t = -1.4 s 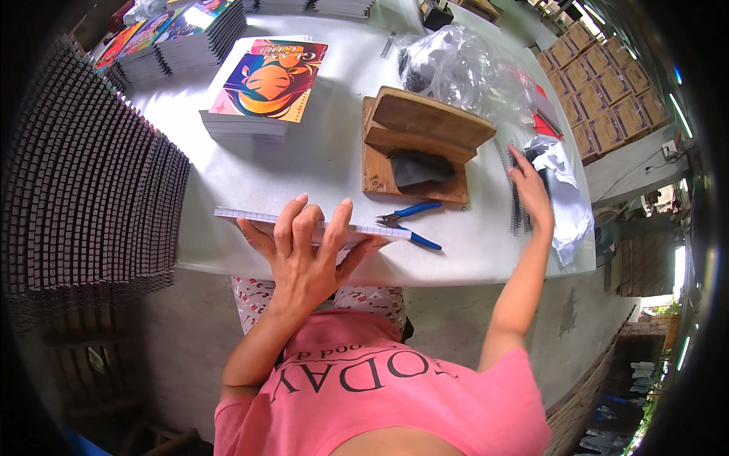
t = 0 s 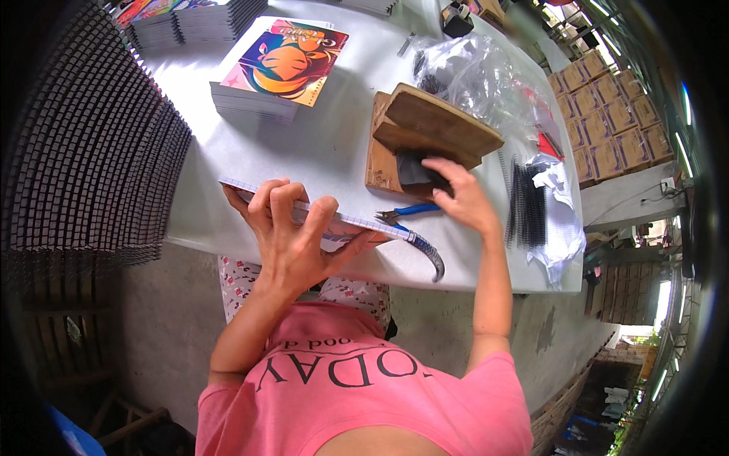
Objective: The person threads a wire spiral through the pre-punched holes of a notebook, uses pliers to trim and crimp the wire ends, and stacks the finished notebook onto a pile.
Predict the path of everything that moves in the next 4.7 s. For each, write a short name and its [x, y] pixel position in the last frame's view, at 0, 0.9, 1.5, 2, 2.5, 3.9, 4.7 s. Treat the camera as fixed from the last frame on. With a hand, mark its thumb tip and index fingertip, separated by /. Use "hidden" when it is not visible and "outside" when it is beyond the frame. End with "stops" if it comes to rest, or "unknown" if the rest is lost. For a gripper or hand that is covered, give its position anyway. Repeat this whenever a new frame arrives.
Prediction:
notebook with colorful cartoon cover: [317, 219] [307, 218] [325, 213] [325, 219] [326, 218] [276, 153] [290, 158]
black wire spiral: [428, 251] [416, 256] [381, 214] [363, 214] [343, 210] [283, 151] [291, 159]
black rubber pad: [421, 171] [396, 199] [359, 184] [375, 176] [343, 185] [423, 170] [423, 170]
blue-handled pliers: [406, 218] [406, 218] [406, 218] [406, 218] hidden [368, 238] [313, 250]
left hand: [355, 233]/[329, 209] [381, 244]/[332, 205] [326, 214]/[286, 184] [328, 210]/[275, 180] [327, 210]/[253, 159] [261, 202]/[239, 179] [250, 196]/[228, 174]
right hand: [447, 185]/[429, 165] [398, 202]/[393, 185] [376, 185]/[362, 175] [365, 180]/[348, 161] [331, 181]/[304, 162] [361, 257]/[363, 224] [320, 269]/[316, 231]

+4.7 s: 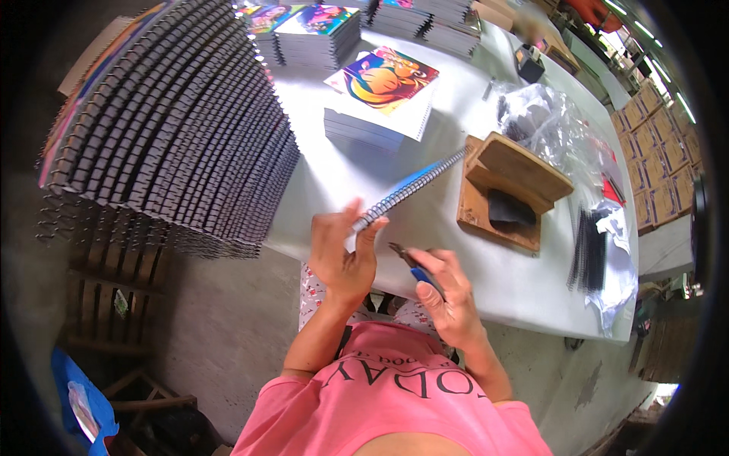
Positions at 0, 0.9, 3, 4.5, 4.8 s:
notebook with colorful cartoon cover: [408, 188] hidden [102, 63] stops
notebook with colorful cartoon cover: [385, 83] [385, 83] [385, 83] [431, 62] [448, 72]
black wire spiral: [410, 189] hidden [124, 63] stops
blue-handled pliers: [417, 269] [450, 261] stops

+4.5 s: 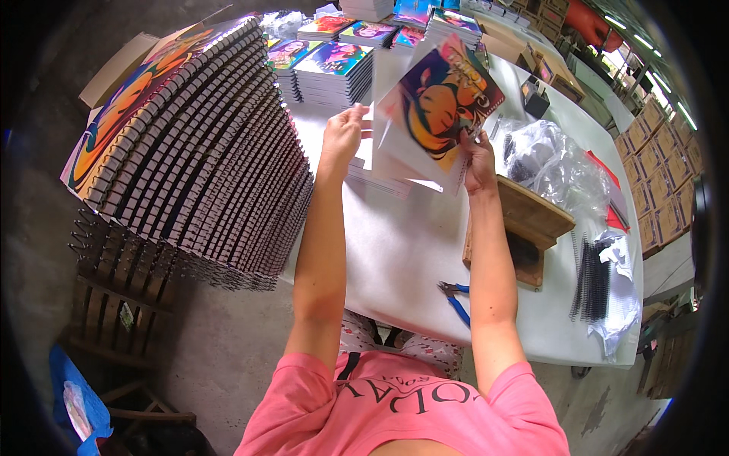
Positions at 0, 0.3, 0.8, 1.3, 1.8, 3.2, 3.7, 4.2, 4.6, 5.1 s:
notebook with colorful cartoon cover: [439, 108] [453, 121] [455, 138] [452, 151] [442, 147] [438, 173] [418, 153] [462, 229] [465, 273] [402, 282]
notebook with colorful cartoon cover: hidden hidden hidden hidden hidden [382, 208] [371, 132] [384, 145] stops
left hand: [362, 101]/[367, 110] [393, 118]/[406, 121] [402, 157]/[380, 111] [397, 171]/[359, 113] [396, 158]/[346, 100] [385, 209]/[355, 133] [366, 116]/[381, 95] [391, 213]/[310, 131] [391, 277]/[358, 198] [358, 269]/[341, 246]
right hand: [460, 131]/[464, 123] [470, 145]/[471, 129] [469, 162]/[468, 139] [467, 174]/[465, 152] [455, 176]/[449, 154] [451, 199]/[443, 173] [443, 175]/[440, 163] [505, 250]/[506, 206] [487, 289]/[473, 256] [459, 301]/[473, 246]

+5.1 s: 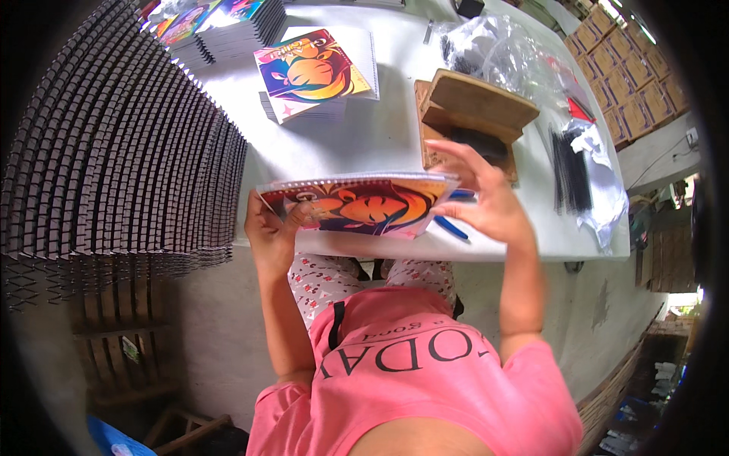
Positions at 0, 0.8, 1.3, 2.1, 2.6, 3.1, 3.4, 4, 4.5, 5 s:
notebook with colorful cartoon cover: [359, 205] [426, 216] [387, 218] [389, 199] [386, 205] [387, 203] [386, 204] [377, 208] [367, 198] [400, 207]
black wire spiral: hidden hidden hidden [582, 137] [511, 208] [492, 218] [481, 216] [493, 240] [482, 236] [473, 215]
black rubber pad: [478, 145] [478, 145] [478, 145] [478, 145] [478, 145] [478, 145] [478, 145] [473, 223] [430, 190] [436, 170]
left hand: [309, 206]/[284, 187] [393, 228]/[369, 207] [423, 222]/[405, 196] [423, 215]/[437, 190] [426, 214]/[435, 185] [438, 213]/[435, 180] [440, 213]/[423, 190] [442, 224]/[408, 215] [448, 224]/[406, 161] [412, 208]/[363, 187]
right hand: [431, 212]/[431, 147] [449, 232]/[458, 216] [423, 236]/[432, 216] [597, 122]/[594, 111] [485, 208]/[477, 190] [481, 215]/[475, 194] [486, 219]/[472, 204] [475, 208]/[473, 196] [464, 193]/[452, 181] [442, 184]/[439, 173]

